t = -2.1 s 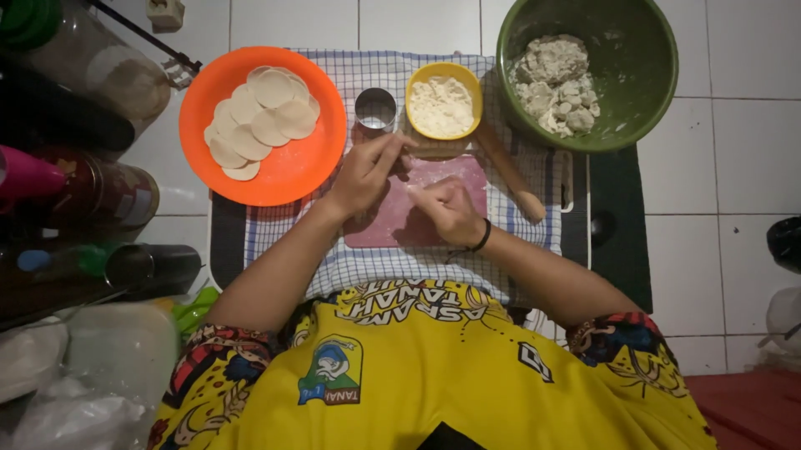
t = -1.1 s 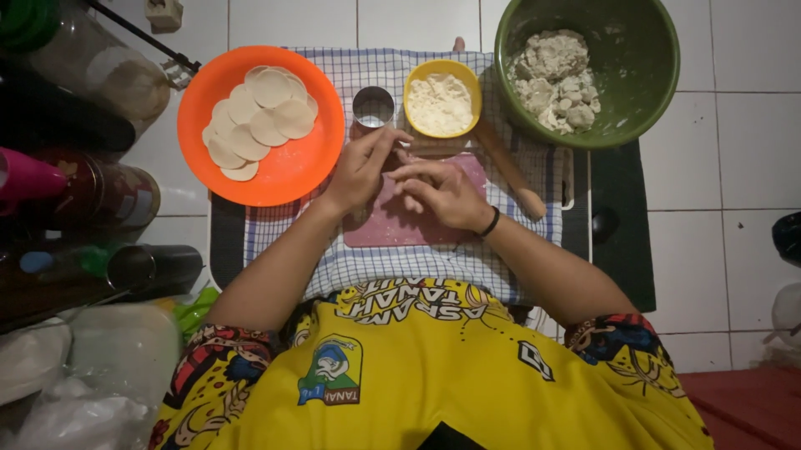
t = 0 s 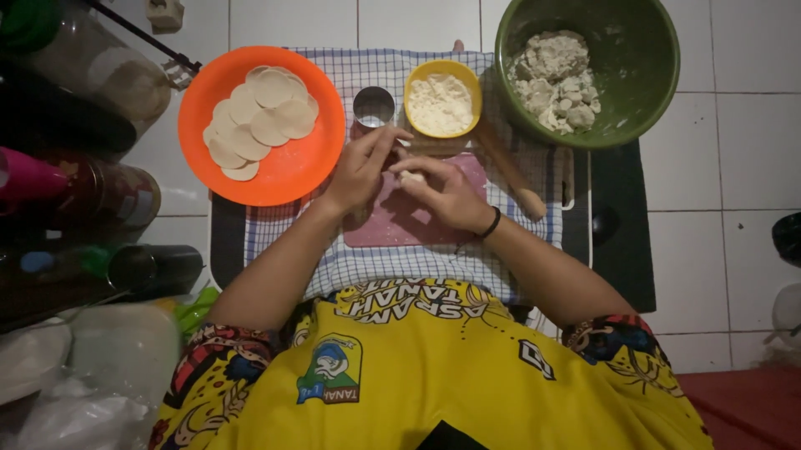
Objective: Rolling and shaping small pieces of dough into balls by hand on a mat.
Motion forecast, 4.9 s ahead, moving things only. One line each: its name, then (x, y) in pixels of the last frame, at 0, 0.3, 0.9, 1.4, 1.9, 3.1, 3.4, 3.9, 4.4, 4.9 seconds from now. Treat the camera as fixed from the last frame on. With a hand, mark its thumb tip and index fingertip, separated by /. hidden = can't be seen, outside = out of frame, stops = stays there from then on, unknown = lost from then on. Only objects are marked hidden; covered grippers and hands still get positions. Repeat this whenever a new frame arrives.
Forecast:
right hand: (403, 186)/(392, 172) (404, 184)/(390, 167) (415, 183)/(427, 215) (410, 178)/(399, 158) (407, 187)/(392, 182) (397, 203)/(393, 182) (414, 177)/(391, 165) (410, 176)/(395, 150) (400, 198)/(386, 159) (410, 188)/(396, 191)

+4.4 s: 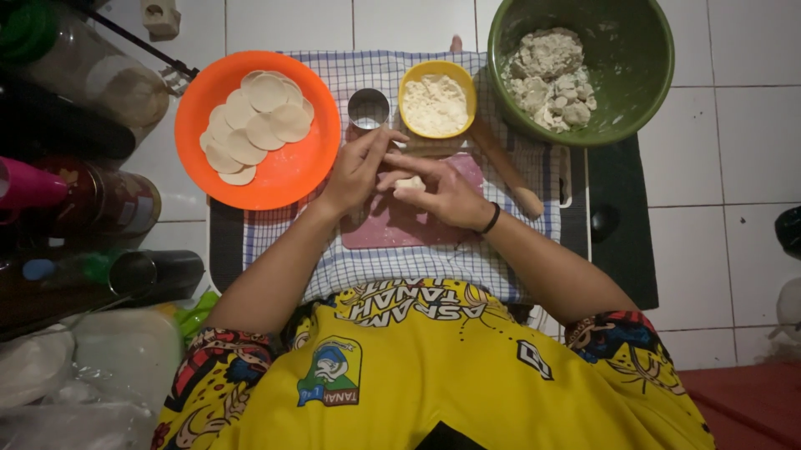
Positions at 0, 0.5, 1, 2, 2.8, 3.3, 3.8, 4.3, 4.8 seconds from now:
small piece of white dough: (409, 184) hidden hidden (412, 180) (408, 176) (405, 173) (411, 173) (417, 172) (423, 171)
left hand: (383, 136)/(409, 141) (382, 133)/(407, 140) (387, 134)/(409, 139) (384, 135)/(409, 141) (381, 160)/(396, 187) (322, 366)/(375, 365) (383, 161)/(396, 220) (383, 146)/(392, 169) (389, 139)/(391, 109)
right hand: (394, 198)/(379, 159) (404, 187)/(391, 191) (421, 170)/(442, 211) (399, 185)/(384, 169) (408, 181)/(417, 207) (396, 185)/(388, 171) (398, 193)/(388, 154) (419, 166)/(427, 195) (405, 177)/(402, 170)

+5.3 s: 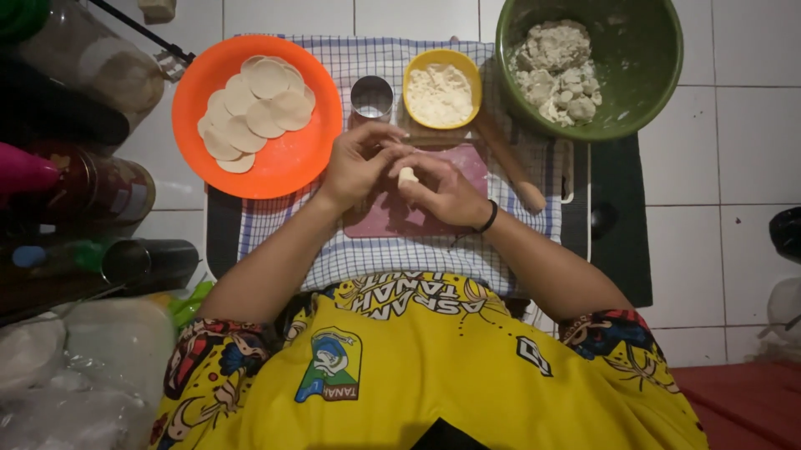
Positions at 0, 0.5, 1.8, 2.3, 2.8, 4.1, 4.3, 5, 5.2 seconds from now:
left hand: (408, 151)/(408, 134) (418, 158)/(409, 145) (401, 134)/(400, 159) (398, 132)/(398, 158) stops
right hand: (403, 185)/(392, 175) (399, 194)/(387, 189) (403, 187)/(394, 198) (401, 181)/(383, 174) (401, 188)/(398, 192) (398, 193)/(396, 191) (398, 192)/(400, 193) (406, 179)/(383, 173) (396, 188)/(386, 158)

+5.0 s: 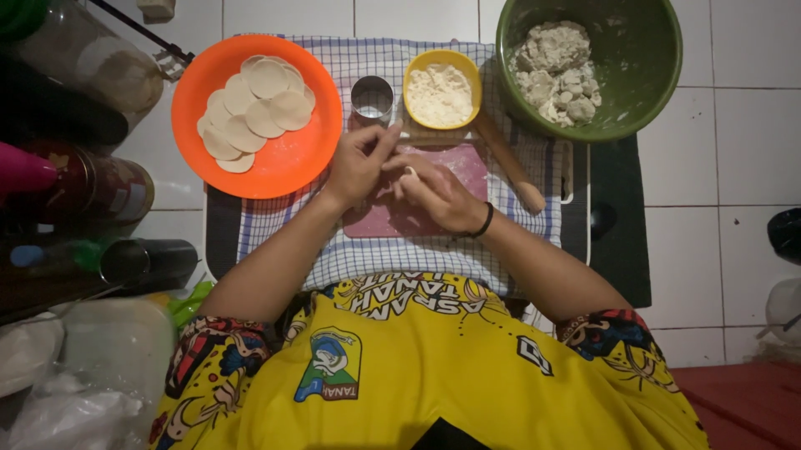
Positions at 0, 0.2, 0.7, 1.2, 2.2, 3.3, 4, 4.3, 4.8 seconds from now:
small piece of white dough: (411, 172) (417, 175) (416, 183) (406, 189) (416, 181) (408, 181) (412, 185) (414, 168) hidden
right hand: (405, 178)/(382, 172) (395, 187)/(385, 157) (399, 190)/(398, 188) (402, 188)/(406, 204) (396, 191)/(395, 183) (387, 198)/(389, 172) (408, 184)/(395, 194) (400, 179)/(389, 156) (402, 176)/(393, 175)

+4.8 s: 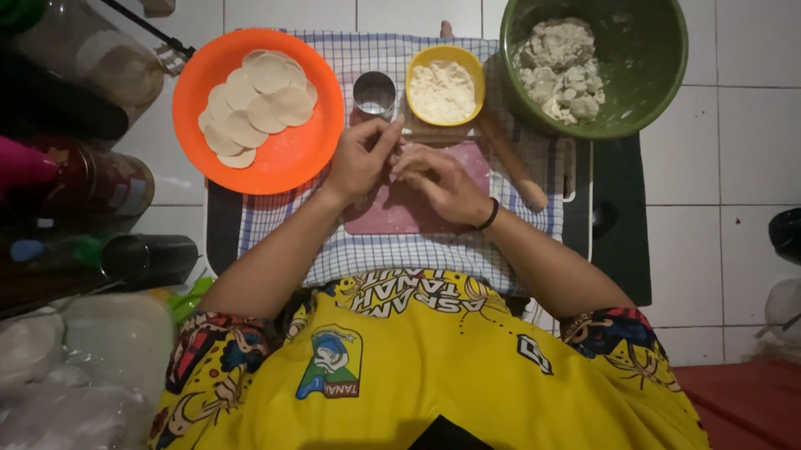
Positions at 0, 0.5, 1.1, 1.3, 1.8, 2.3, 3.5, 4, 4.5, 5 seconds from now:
left hand: (399, 127)/(405, 147) (399, 128)/(399, 150) (394, 126)/(399, 144) (395, 125)/(401, 145) (397, 125)/(402, 143) (391, 122)/(402, 126) (393, 126)/(404, 123) (386, 121)/(402, 130) stops
right hand: (404, 175)/(395, 174) (420, 162)/(401, 138) (420, 164)/(437, 204) (416, 166)/(439, 206) (420, 155)/(397, 124) (403, 169)/(441, 95) (428, 158)/(435, 92) (414, 161)/(396, 128) (402, 178)/(386, 151) (414, 163)/(386, 145)

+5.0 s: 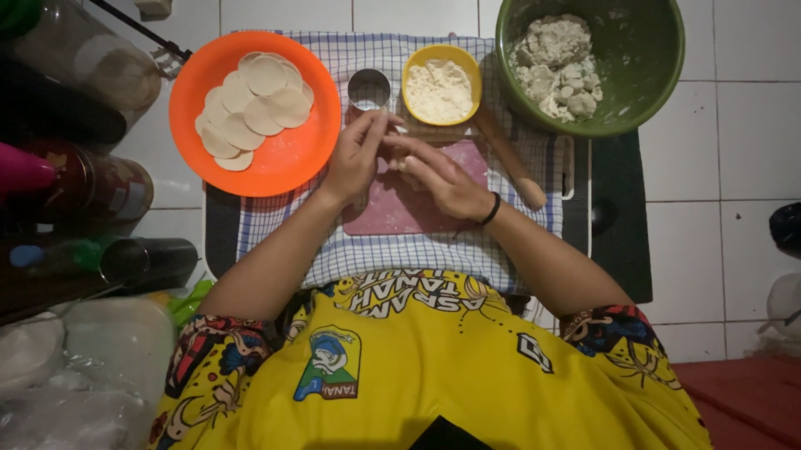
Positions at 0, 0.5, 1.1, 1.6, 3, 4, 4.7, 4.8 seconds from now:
small piece of white dough: hidden hidden hidden (402, 181) (407, 140) (416, 170) (411, 130) (418, 137)
left hand: (382, 117)/(403, 125) (381, 115)/(404, 123) (380, 116)/(400, 124) (381, 117)/(398, 124) (406, 152)/(400, 110) (392, 124)/(404, 121) (405, 137)/(410, 124) (416, 149)/(412, 118)
right hand: (413, 162)/(385, 144) (404, 169)/(387, 162) (397, 190)/(392, 184) (396, 191)/(389, 184) (467, 133)/(434, 90) (398, 182)/(394, 139) (403, 162)/(404, 140) (406, 156)/(407, 124)

